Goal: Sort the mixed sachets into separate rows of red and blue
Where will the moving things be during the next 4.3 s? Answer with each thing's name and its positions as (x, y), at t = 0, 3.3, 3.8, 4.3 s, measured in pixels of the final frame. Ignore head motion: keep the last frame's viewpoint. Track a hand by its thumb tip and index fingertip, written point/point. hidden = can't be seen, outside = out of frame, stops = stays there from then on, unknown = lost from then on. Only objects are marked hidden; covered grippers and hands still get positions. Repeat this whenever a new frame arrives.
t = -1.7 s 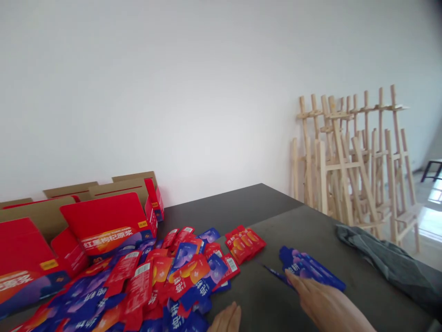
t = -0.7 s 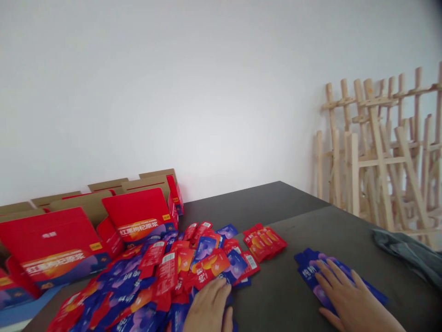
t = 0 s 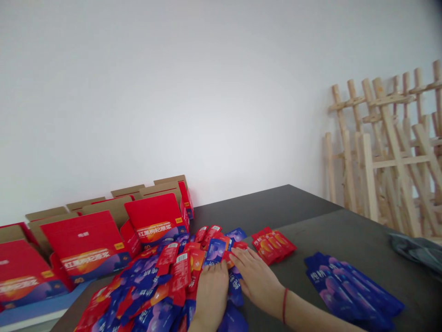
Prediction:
red sachet: (231, 254) (290, 231) (289, 237) hidden
right hand: (239, 279)/(227, 257) (283, 227)/(285, 225) (284, 235)/(286, 232) (266, 241)/(266, 240)

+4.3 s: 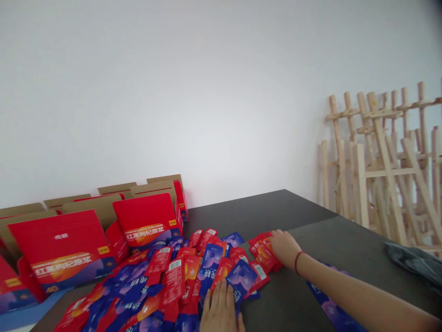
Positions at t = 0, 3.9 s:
left hand: (230, 313)/(231, 287) (209, 316)/(226, 304)
right hand: (265, 248)/(264, 247) outside/(232, 324)

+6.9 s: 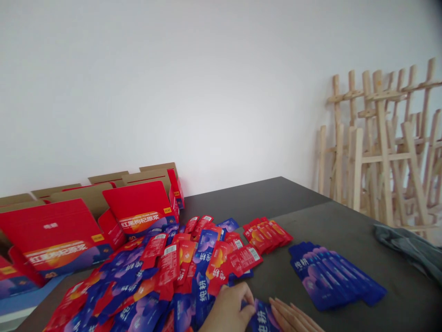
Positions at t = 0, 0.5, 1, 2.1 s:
blue sachet: (264, 319) (259, 309) (274, 290) (304, 274)
left hand: (250, 313)/(254, 309) (256, 295)/(247, 304) (234, 271)/(232, 287) (226, 276)/(233, 267)

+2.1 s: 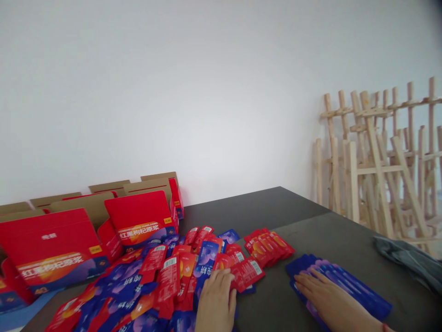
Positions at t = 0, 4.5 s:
left hand: (228, 291)/(235, 282) (234, 308)/(232, 283)

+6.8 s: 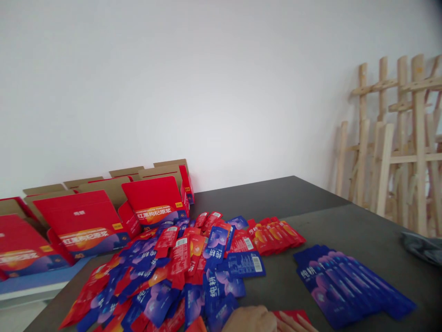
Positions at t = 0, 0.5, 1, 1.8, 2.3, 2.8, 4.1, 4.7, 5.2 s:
red sachet: (293, 321) hidden hidden (257, 237) (253, 237) (249, 237) stops

